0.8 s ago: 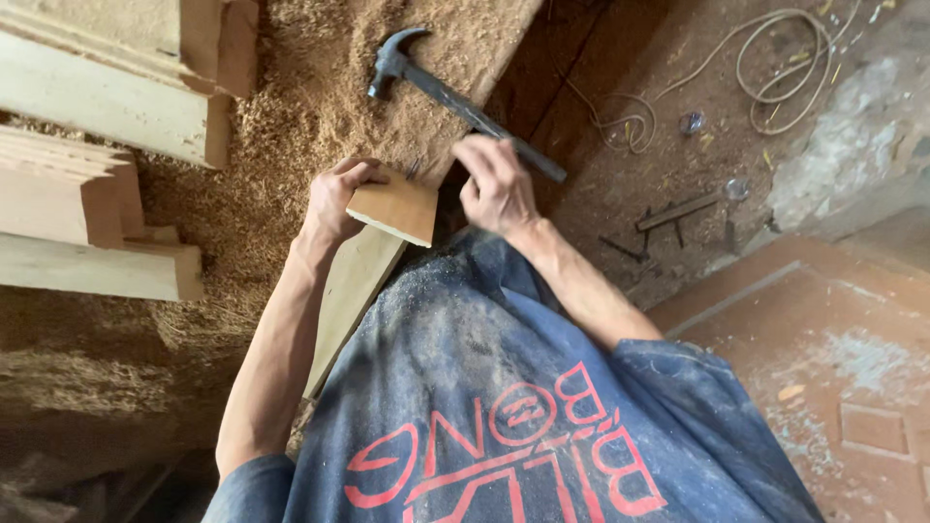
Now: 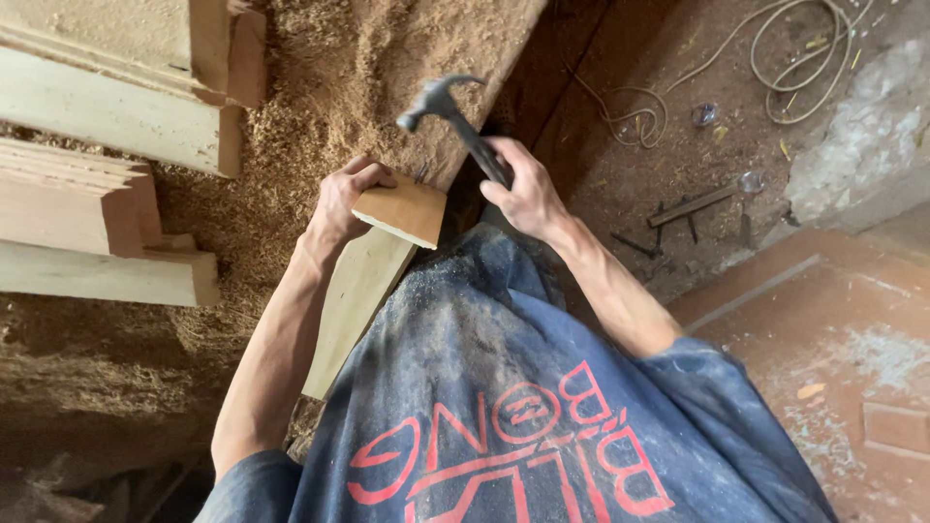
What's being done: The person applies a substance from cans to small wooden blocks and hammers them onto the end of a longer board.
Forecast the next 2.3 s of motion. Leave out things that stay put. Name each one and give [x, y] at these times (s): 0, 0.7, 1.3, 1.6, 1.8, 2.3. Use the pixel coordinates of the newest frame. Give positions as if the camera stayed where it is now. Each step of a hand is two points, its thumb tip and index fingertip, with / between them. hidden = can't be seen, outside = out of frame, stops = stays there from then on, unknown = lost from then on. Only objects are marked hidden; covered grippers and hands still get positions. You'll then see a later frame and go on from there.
claw hammer with dark handle: [465, 134] [502, 174] [483, 211] [568, 133] [506, 226] [512, 204]
left hand: [386, 202]/[389, 184] [391, 210]/[395, 192] [391, 210]/[396, 192] [390, 211]/[392, 195] [387, 217]/[390, 201] [388, 221]/[392, 203]
right hand: [489, 182]/[492, 152] [499, 189]/[499, 160] [490, 203]/[490, 176] [549, 144]/[553, 127] [507, 214]/[503, 187] [519, 197]/[520, 172]

